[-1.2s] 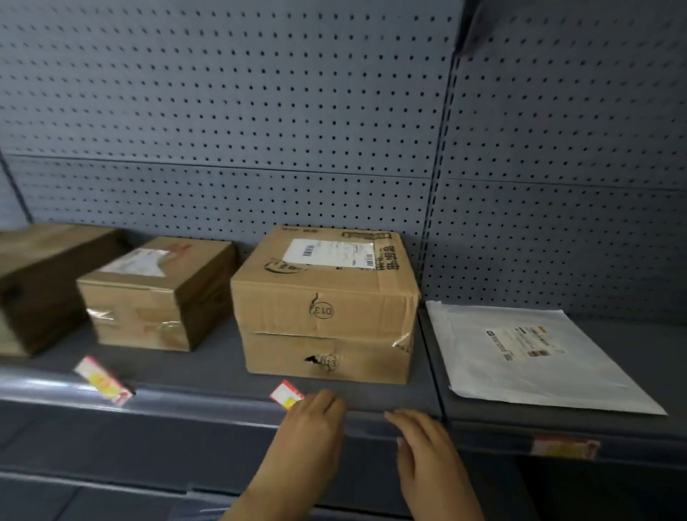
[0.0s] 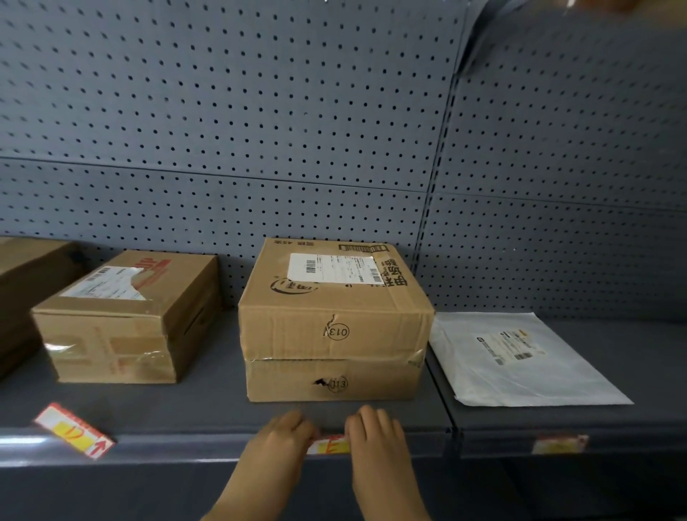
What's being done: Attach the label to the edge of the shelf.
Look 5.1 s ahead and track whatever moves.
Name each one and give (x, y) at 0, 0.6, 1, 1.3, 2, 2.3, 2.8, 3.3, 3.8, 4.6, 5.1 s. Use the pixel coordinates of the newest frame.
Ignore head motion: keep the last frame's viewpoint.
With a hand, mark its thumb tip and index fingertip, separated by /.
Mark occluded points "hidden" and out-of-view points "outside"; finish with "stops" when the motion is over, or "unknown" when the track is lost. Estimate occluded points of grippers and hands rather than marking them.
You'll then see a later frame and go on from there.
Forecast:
red and yellow label D: (74, 431) (74, 431) (74, 431) (74, 431) (65, 438) (57, 439) (66, 446) (61, 453) (44, 453) (16, 454) (16, 454)
left hand: (298, 485)/(311, 460) (290, 506)/(315, 470) (273, 480)/(294, 448) (107, 469)/(125, 450) (34, 432)/(46, 436) (26, 438)/(25, 443) (31, 469)/(29, 456) (36, 474)/(29, 462) outside outside outside
right hand: (359, 478)/(348, 449) (345, 498)/(340, 463) (300, 454)/(294, 443) (170, 439)/(161, 441) (85, 469)/(83, 451) (100, 454)/(77, 447) (95, 462)/(78, 453) (93, 475)/(80, 462) outside outside outside

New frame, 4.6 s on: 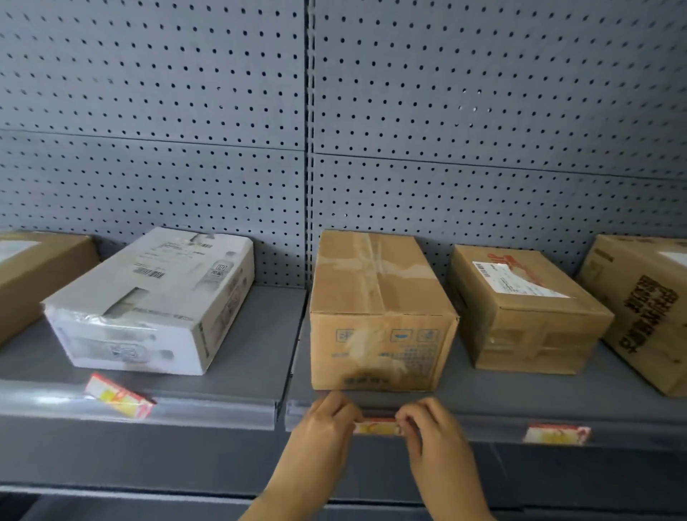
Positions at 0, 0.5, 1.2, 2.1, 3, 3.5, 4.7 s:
red and yellow label B: (119, 396) (119, 396) (119, 396) (123, 402) (117, 409) stops
left hand: (344, 437)/(362, 426) (336, 453)/(358, 433) (332, 485)/(347, 442) (76, 421)/(90, 401) (70, 443)/(90, 416) outside outside
right hand: (400, 424)/(397, 427) (402, 443)/(393, 428) (364, 466)/(364, 450) (138, 418)/(131, 401) (136, 434)/(122, 408) (30, 451)/(28, 444) outside

